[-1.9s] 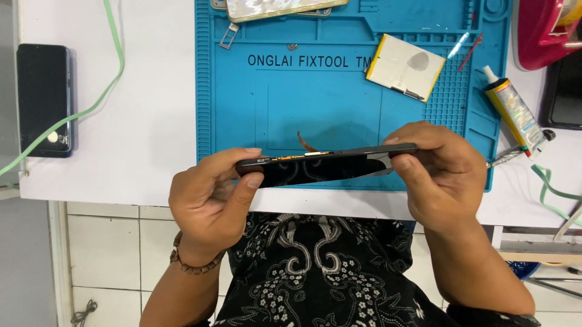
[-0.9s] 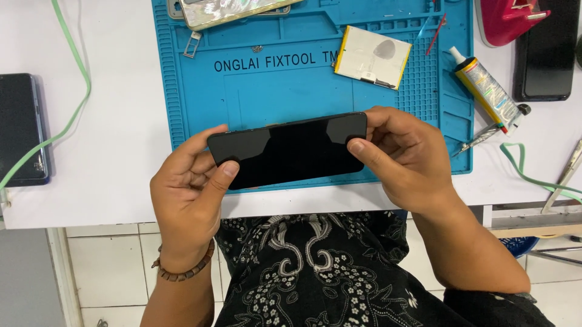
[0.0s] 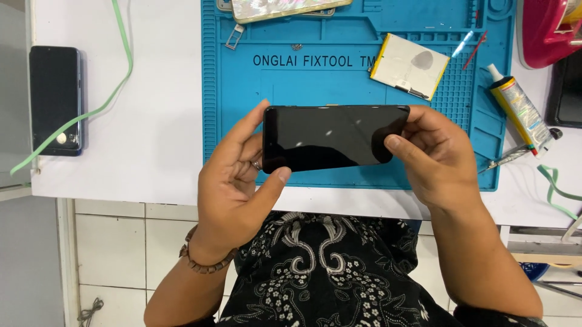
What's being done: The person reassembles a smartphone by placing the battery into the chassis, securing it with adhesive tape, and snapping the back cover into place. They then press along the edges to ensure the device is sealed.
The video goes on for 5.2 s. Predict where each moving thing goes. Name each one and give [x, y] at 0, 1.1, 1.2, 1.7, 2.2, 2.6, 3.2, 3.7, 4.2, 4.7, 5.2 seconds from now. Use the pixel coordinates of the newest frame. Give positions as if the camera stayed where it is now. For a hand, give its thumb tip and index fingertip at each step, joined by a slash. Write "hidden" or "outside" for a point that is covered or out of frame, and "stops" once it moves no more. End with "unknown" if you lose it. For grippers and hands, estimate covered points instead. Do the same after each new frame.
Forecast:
black smartphone chassis with open back: [334, 137] [292, 152] [287, 152] [311, 167] [304, 162] [305, 162] [305, 162] [306, 161] [308, 159] [307, 164] [322, 130]
left hand: [286, 169]/[262, 108] [273, 173]/[270, 107] [268, 175]/[257, 105] [309, 211]/[277, 124] [305, 206]/[267, 114] [304, 204]/[280, 123] [303, 206]/[281, 124] [304, 207]/[282, 123] [305, 201]/[282, 118] [288, 197]/[269, 111] [313, 175]/[290, 115]
right hand: [391, 139]/[389, 119] [357, 189]/[349, 185] [358, 194]/[345, 185] [318, 190]/[333, 174] [316, 184]/[315, 174] [313, 185]/[311, 176] [314, 185]/[312, 176] [317, 181]/[313, 175] [319, 177]/[312, 171] [337, 172]/[340, 115] [340, 160]/[342, 136]

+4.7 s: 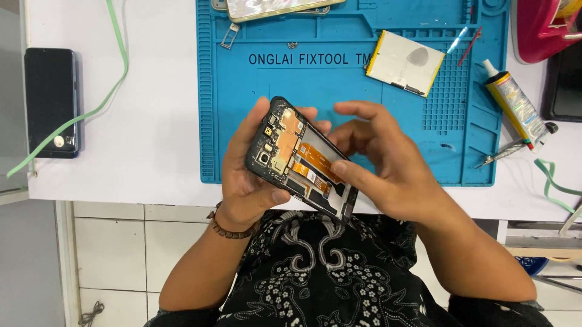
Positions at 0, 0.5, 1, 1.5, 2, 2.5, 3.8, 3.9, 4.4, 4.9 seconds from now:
black smartphone chassis with open back: [303, 159] [317, 125] [315, 129] [312, 134] [309, 137] [307, 138] [285, 137] [288, 136] [287, 133] [286, 140]
pink tape dispenser: [547, 25] [547, 25] [547, 25] [547, 25] [547, 25] [547, 25] [547, 25] [547, 25] [547, 22] [353, 104]
left hand: [285, 192]/[264, 106] [309, 170]/[286, 110] [315, 158]/[308, 122] [308, 145]/[309, 122] [303, 138]/[308, 124] [301, 135]/[303, 110] [274, 134]/[272, 116] [277, 134]/[282, 118] [279, 127]/[283, 117] [275, 133]/[280, 115]
right hand: [333, 166]/[336, 110] [336, 155]/[338, 131] [333, 157]/[338, 135] [326, 163]/[330, 137] [322, 166]/[325, 140] [323, 163]/[324, 141] [482, 100]/[462, 116] [571, 48]/[556, 51] [532, 14]/outside [346, 131]/[378, 96]

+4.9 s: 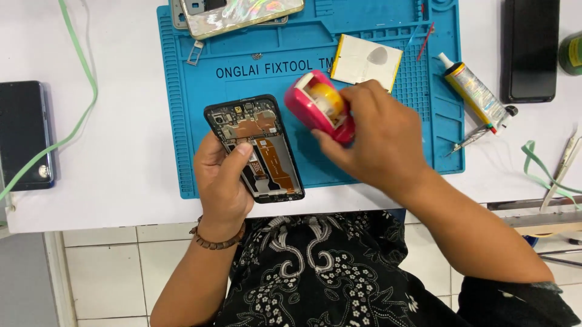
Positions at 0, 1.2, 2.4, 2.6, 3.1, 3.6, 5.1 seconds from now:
black smartphone chassis with open back: [256, 148] [310, 177] [294, 185] [316, 201] [299, 196] [299, 187] [303, 152]
pink tape dispenser: [320, 107] [314, 110] [323, 112] [323, 112] [323, 112] [319, 114] [294, 100]
small strip of clear tape: hidden hidden [367, 151] [358, 159] [345, 145] [359, 157] [301, 155]
left hand: [245, 143]/[248, 125] [306, 169]/[314, 154] [288, 176]/[308, 168] [309, 188]/[328, 191] [295, 184]/[310, 192] [291, 179]/[314, 171] [293, 168]/[300, 135]
right hand: [317, 134]/[342, 97] [352, 141]/[351, 153] [377, 145]/[380, 154] [364, 160]/[366, 163] [348, 154]/[355, 116] [366, 143]/[368, 150] [313, 156]/[317, 163]

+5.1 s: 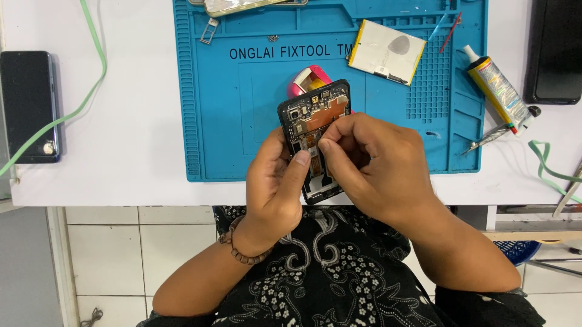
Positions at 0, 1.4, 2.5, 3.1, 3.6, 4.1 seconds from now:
black smartphone chassis with open back: [316, 138] [312, 139] [277, 128] [258, 130] [273, 131] [275, 125]
pink tape dispenser: [309, 82] [309, 82] [309, 82] [338, 99] [537, 12] [518, 13]
left hand: [305, 153]/[314, 120] [301, 148]/[305, 135] [264, 129]/[265, 104] [237, 133]/[232, 103] [256, 128]/[255, 103] [253, 123]/[255, 98]
right hand: [327, 143]/[330, 150] [320, 136]/[354, 128] [360, 118]/[385, 75] [335, 128]/[359, 91] [519, 3]/outside [502, 8]/outside

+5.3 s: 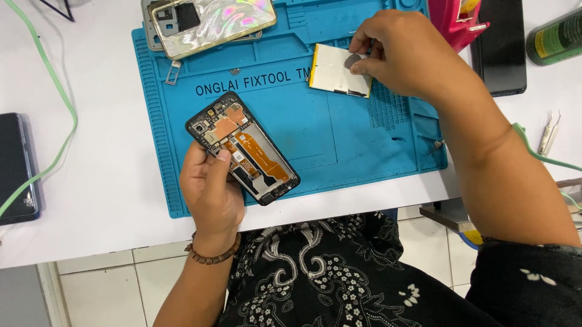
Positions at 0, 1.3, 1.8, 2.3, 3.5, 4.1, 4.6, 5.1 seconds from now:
black smartphone chassis with open back: [243, 148] [247, 141] [235, 137] [230, 139] [250, 154] [252, 151] stops
white phone battery with yellow edges: [341, 71] [337, 69] [339, 70] [342, 80] [275, 155] stops
gray opening pick: [353, 62] [352, 20] stops
left hand: [224, 151]/[220, 126] [211, 146]/[223, 120] [172, 148]/[213, 105] [194, 149]/[227, 105] [241, 188]/[223, 116] [251, 188]/[231, 117] [252, 183]/[238, 112] [249, 179]/[237, 111]
right hand: [354, 68]/[356, 53] [339, 83]/[349, 42] [339, 104]/[345, 40] [338, 96]/[343, 65] [272, 188]/[247, 131] [270, 189]/[246, 132] [273, 185]/[250, 131] [270, 182]/[247, 127]

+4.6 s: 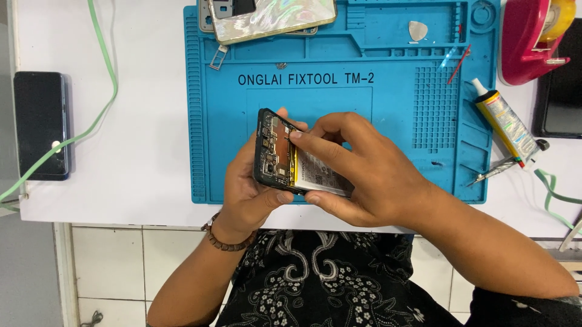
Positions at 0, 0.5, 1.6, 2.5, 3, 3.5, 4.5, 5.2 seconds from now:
black smartphone chassis with open back: [298, 156] [295, 157] [254, 146] [278, 134] [280, 133] [307, 147] [314, 146] [320, 147]
white phone battery with yellow edges: [321, 168] [318, 167] [277, 150] [296, 143] [297, 142] [317, 147] [318, 143] hidden
left hand: [290, 193]/[284, 115] [287, 188]/[283, 112] [224, 173]/[228, 103] [291, 165]/[257, 117] [295, 167]/[260, 118] [272, 161]/[245, 106] [290, 169]/[278, 117] [533, 112]/[570, 63]
right hand: [309, 197]/[296, 138] [307, 195]/[294, 134] [306, 203]/[300, 156] [332, 143]/[327, 139] [333, 142]/[327, 138] [348, 139]/[340, 137] [341, 146]/[338, 114] [557, 54]/[555, 63]

